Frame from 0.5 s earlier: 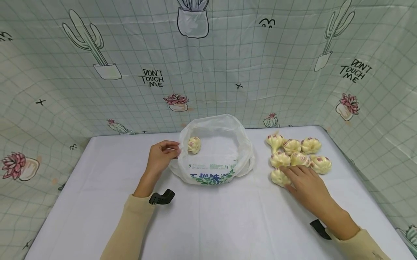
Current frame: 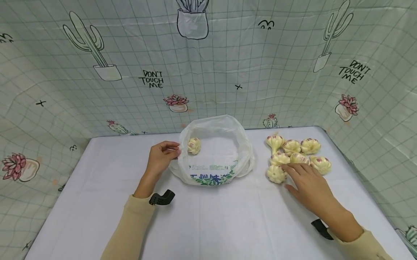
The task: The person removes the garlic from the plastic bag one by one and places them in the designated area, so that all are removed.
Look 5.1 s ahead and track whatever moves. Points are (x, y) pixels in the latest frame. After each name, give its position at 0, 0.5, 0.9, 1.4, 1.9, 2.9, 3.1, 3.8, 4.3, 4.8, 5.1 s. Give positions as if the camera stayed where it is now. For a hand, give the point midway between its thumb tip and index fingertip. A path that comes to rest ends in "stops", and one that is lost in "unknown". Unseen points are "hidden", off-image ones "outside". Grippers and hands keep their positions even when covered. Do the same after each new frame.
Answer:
garlic bulb: (194, 146) (194, 146) (194, 146) (194, 146) (194, 146) (194, 146) (194, 146) (194, 151) (197, 156) (200, 149) (207, 147)
right hand: (284, 175) (268, 167) (247, 160) (222, 149) (207, 144) (199, 144) (197, 144) (197, 148) (199, 154) (203, 149) (210, 147)

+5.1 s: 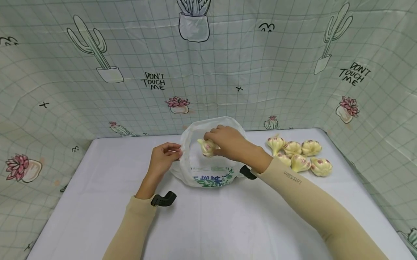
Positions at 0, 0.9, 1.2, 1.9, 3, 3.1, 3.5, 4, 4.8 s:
garlic bulb: (208, 148) (230, 151) (238, 154) (261, 163) (298, 175) (302, 176) (306, 184) (303, 185) hidden
right hand: (211, 149) (234, 152) (241, 156) (264, 164) (301, 176) (304, 177) (307, 183) (305, 183) unknown

